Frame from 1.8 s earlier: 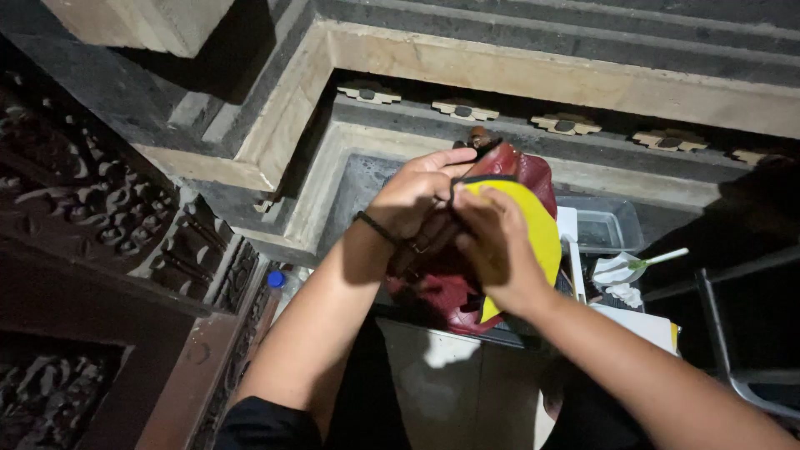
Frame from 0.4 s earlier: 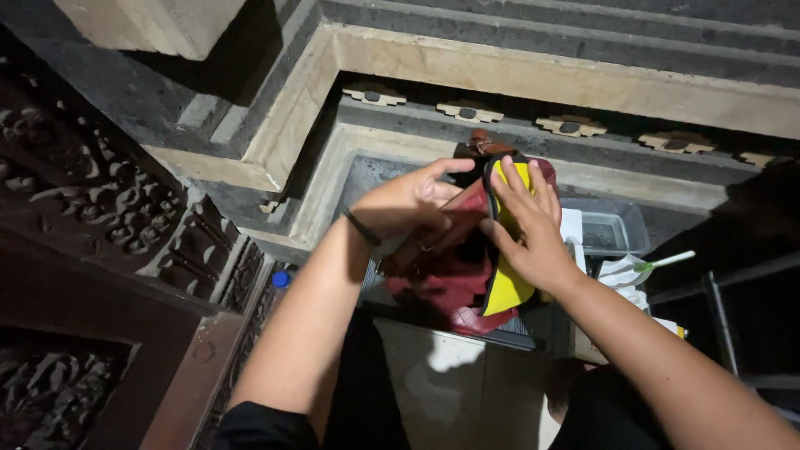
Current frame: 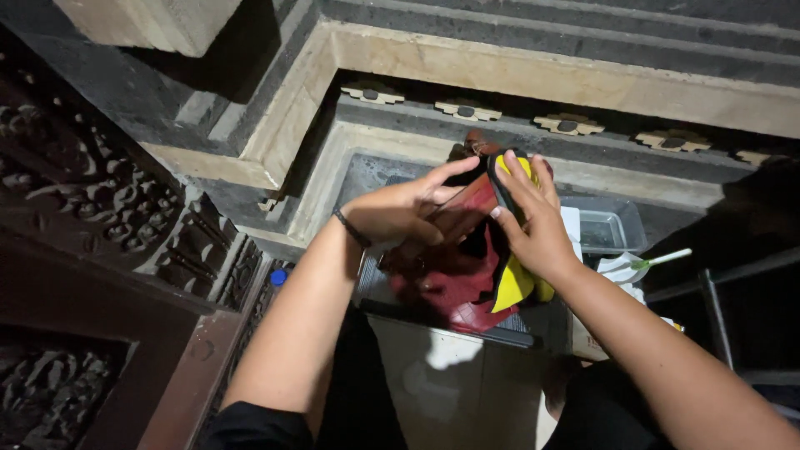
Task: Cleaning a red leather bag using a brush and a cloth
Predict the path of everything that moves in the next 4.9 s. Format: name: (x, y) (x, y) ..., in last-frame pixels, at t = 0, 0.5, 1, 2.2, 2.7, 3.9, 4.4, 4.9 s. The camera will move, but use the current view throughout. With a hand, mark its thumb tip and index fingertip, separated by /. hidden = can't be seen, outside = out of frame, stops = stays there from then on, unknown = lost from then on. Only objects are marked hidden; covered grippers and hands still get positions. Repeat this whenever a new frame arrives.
red leather bag: (459, 250) (460, 258) (458, 256) (470, 247) (471, 245) (466, 253) (472, 247) (490, 259)
yellow and grey cloth: (512, 250) (519, 258) (527, 237) (509, 261) (516, 264) (510, 259) (519, 247) (546, 220)
left hand: (443, 248)/(477, 164) (440, 253)/(461, 163) (451, 245)/(473, 170) (461, 229)/(483, 178) (462, 217)/(483, 166) (477, 188)/(490, 172) (482, 173)/(492, 143) (500, 149)/(496, 106)
right hand: (496, 212)/(496, 168) (508, 200)/(500, 164) (488, 231)/(469, 200) (500, 223)/(482, 191) (520, 201)/(509, 167) (484, 199)/(485, 185) (501, 179)/(507, 164) (541, 158)/(546, 148)

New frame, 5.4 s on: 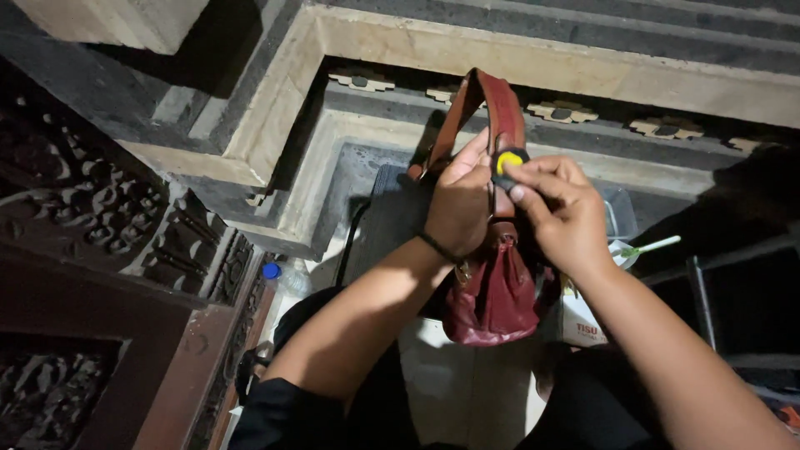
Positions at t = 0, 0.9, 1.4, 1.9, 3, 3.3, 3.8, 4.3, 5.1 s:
yellow and grey cloth: (515, 181) (545, 216) (543, 184) (527, 196) (518, 223) (521, 226) (557, 236) (570, 228) (541, 235)
left hand: (490, 156)/(495, 126) (511, 171)/(515, 122) (497, 192)/(519, 135) (493, 198)/(513, 139) (495, 182)/(490, 126) (502, 186)/(498, 129) (491, 250)/(506, 164) (508, 232)/(522, 153) (511, 229)/(509, 160)
right hand: (513, 192)/(511, 169) (525, 191)/(544, 172) (528, 184)/(539, 170) (512, 195)/(523, 172) (496, 241)/(504, 210) (503, 227)/(508, 218) (550, 202)/(561, 185) (577, 208)/(589, 184) (516, 220)/(521, 202)

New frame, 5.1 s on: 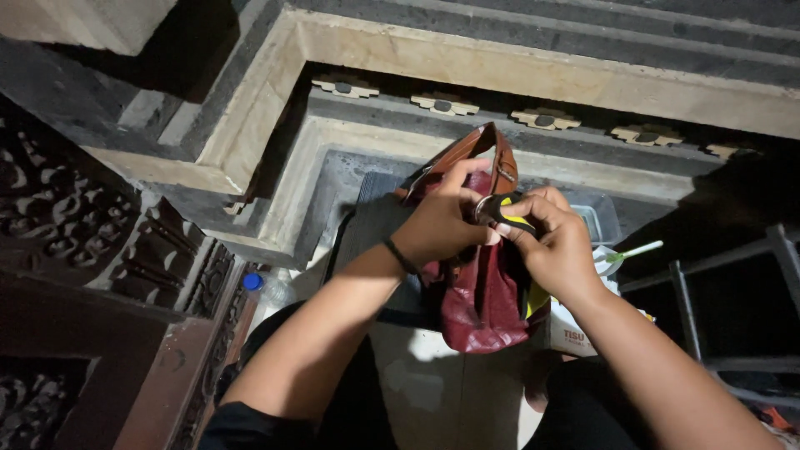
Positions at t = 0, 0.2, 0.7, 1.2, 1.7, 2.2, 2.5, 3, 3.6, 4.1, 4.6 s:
yellow and grey cloth: (525, 244) (529, 256) (529, 256) (523, 232) (528, 240) (537, 248) (540, 246) (550, 249) (534, 251) (543, 245) (541, 243)
left hand: (494, 238)/(492, 169) (496, 244)/(491, 174) (492, 250)/(492, 184) (502, 228)/(488, 161) (510, 236)/(498, 177) (508, 277)/(519, 168) (492, 265)/(501, 176) (494, 257)/(502, 178) (501, 246)/(507, 168) (504, 238)/(506, 163) (512, 234)/(507, 169)
right hand: (500, 229)/(504, 211) (500, 235)/(490, 211) (499, 245)/(491, 218) (502, 218)/(509, 200) (512, 223)/(522, 212) (511, 216)/(512, 207) (510, 228)/(505, 201) (523, 211)/(529, 197) (510, 203)/(526, 195) (521, 195)/(539, 188) (519, 195)/(533, 176)

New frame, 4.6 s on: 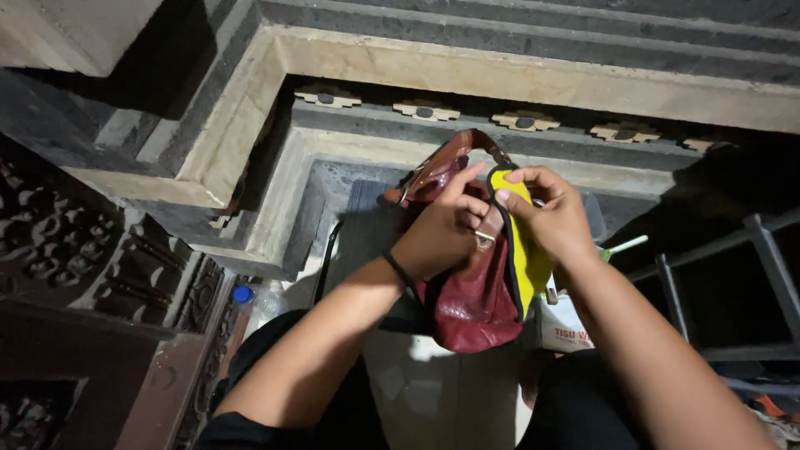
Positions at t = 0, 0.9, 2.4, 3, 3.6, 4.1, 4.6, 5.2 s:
yellow and grey cloth: (522, 244) (523, 226) (514, 248) (513, 251) (505, 250) (505, 247) (514, 260) (520, 258)
left hand: (493, 236)/(485, 172) (469, 225)/(477, 179) (475, 212)/(476, 204) (472, 206)/(475, 209) (466, 223)/(481, 208) (474, 223)/(492, 191) (475, 230)/(493, 188) (488, 228)/(498, 179)
right hand: (498, 197)/(511, 178) (479, 219)/(480, 210) (475, 229)/(479, 204) (478, 231)/(483, 222) (479, 216)/(472, 209) (475, 224)/(477, 207) (492, 204)/(498, 202) (514, 193)/(525, 188)

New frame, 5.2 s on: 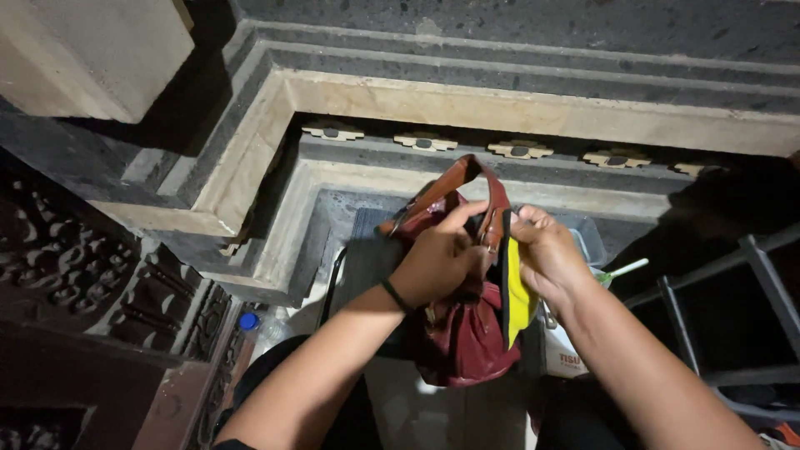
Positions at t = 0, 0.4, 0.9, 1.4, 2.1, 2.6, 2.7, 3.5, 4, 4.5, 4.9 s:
red leather bag: (466, 297) (470, 299) (472, 301) (474, 309) (445, 274) (428, 269) (435, 264) (442, 281) (444, 282) (444, 273) (430, 268)
yellow and grey cloth: (516, 281) (544, 267) (520, 262) (524, 260) (524, 238) (513, 243) (540, 241) (499, 232) (503, 237) (573, 202) (511, 288)
left hand: (484, 252)/(491, 206) (491, 286)/(507, 234) (484, 264)/(493, 246) (499, 260)/(487, 263) (464, 243)/(452, 222) (445, 206)/(440, 208) (427, 202)/(422, 208) (464, 233)/(453, 238) (482, 220)/(450, 170) (415, 172)/(404, 131) (396, 168)/(411, 128)
right hand: (508, 219)/(518, 214) (549, 185)/(565, 187) (501, 218)/(491, 199) (517, 209)/(514, 213) (552, 176)/(555, 171) (559, 180)/(554, 184) (598, 182)/(600, 173) (489, 193)/(483, 175) (513, 198)/(514, 182) (611, 189)/(618, 151) (497, 230)/(496, 224)

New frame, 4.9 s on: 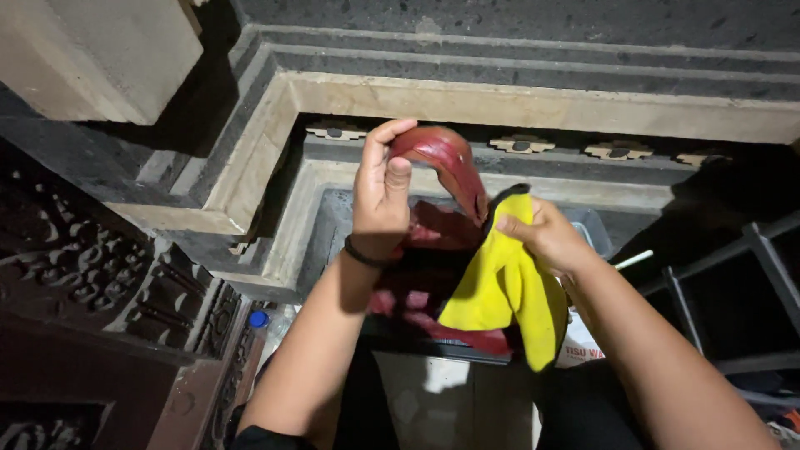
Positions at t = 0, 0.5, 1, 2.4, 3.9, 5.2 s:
red leather bag: (431, 256) (411, 262) (416, 267) (390, 237) (429, 249) (416, 260)
yellow and grey cloth: (512, 278) (503, 287) (568, 262) (497, 287) (524, 272) (575, 225)
left hand: (396, 160)/(410, 122) (497, 197)/(469, 189) (413, 155)/(438, 150) (469, 220)/(445, 206) (447, 202)/(434, 194) (418, 200)/(409, 189)
right hand: (497, 222)/(497, 216) (487, 220)/(491, 218) (648, 186)/(643, 177) (501, 242)/(514, 237) (529, 208)/(530, 206) (615, 171)/(606, 165)

